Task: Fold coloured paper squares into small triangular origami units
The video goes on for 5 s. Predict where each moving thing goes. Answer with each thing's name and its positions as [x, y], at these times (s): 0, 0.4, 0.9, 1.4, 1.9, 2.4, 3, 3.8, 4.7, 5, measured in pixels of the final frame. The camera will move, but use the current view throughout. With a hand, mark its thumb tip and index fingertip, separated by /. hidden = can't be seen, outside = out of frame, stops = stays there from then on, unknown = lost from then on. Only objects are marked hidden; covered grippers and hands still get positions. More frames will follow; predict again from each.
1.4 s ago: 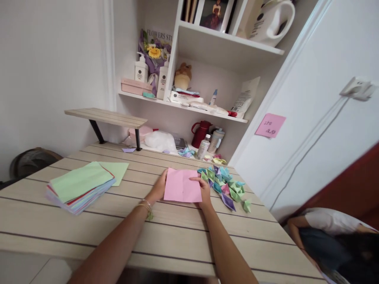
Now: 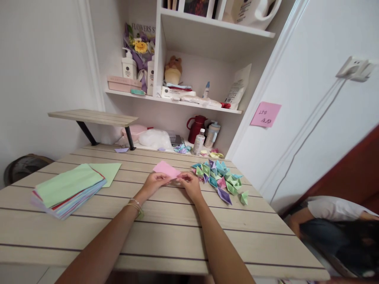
pink paper square: [167, 170] [170, 169] [174, 171] [172, 171] [172, 176] [173, 175] [172, 183] [173, 181] stops
left hand: [171, 180]/[170, 179] [169, 176]/[164, 166] [169, 176]/[170, 171] [171, 180]/[170, 176] [169, 177]/[169, 177] [168, 176]/[169, 175] stops
right hand: [177, 179]/[178, 178] [176, 180]/[176, 175] [176, 181]/[178, 169] [178, 177]/[178, 177] [179, 176]/[177, 179] [179, 176]/[178, 180] [178, 180]/[178, 176] [181, 177]/[182, 178] [180, 178]/[179, 175] [178, 180]/[177, 174]

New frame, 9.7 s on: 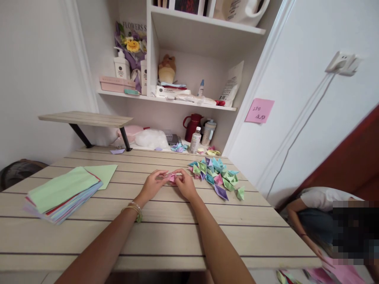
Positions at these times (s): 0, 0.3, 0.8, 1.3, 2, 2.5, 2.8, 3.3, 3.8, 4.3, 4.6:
pink paper square: [172, 177] [169, 178] [170, 178] [168, 184] [167, 183] [163, 186] [163, 182] [166, 176] [165, 175] [204, 187] [204, 186]
left hand: [169, 179]/[169, 174] [168, 180]/[167, 175] [168, 179]/[169, 180] [169, 180]/[169, 183] [166, 177]/[166, 179] [161, 173]/[161, 173] [163, 174]/[161, 173] [165, 174]/[164, 170] [160, 171]/[162, 167] [158, 170]/[160, 169] [159, 171]/[159, 170]
right hand: [175, 179]/[173, 175] [173, 180]/[173, 177] [171, 180]/[172, 177] [172, 182]/[171, 182] [169, 182]/[169, 181] [164, 183]/[164, 183] [163, 185]/[165, 180] [169, 181]/[169, 176] [176, 180]/[172, 180] [214, 191]/[211, 191] [211, 181]/[210, 178]

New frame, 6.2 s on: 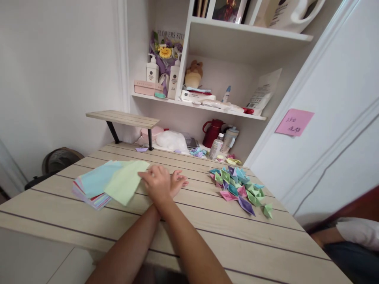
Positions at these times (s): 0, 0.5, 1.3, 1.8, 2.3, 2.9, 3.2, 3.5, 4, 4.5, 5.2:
light green paper square: [127, 181] [200, 182] [197, 171] [190, 170] [189, 171] [193, 169] [194, 176] [195, 172] [194, 175] [195, 177] [196, 180]
right hand: [145, 176]/[141, 176] [217, 181]/[214, 176] [205, 178]/[204, 177] [199, 180]/[196, 172] [197, 183]/[197, 181] [199, 181]/[198, 181] [198, 186]/[201, 169] [200, 180]/[198, 182] stops

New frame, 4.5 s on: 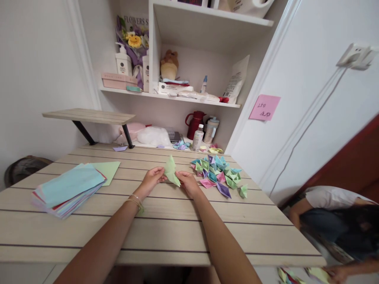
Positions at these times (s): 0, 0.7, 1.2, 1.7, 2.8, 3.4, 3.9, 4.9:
light green paper square: [171, 171] [172, 173] [173, 174] [173, 184] [174, 178] [172, 174] [170, 171] [171, 176]
left hand: [166, 171]/[166, 171] [166, 171]/[167, 171] [167, 172]/[168, 172] [169, 174]/[169, 174] [170, 177]/[170, 174] [170, 178]/[168, 170] [168, 173]/[168, 170] [171, 177]/[171, 176]
right hand: [176, 173]/[174, 177] [176, 174]/[174, 175] [177, 174]/[180, 163] [177, 178]/[175, 176] [178, 174]/[178, 175] [177, 178]/[176, 170] [176, 177]/[174, 172] [177, 178]/[177, 178]

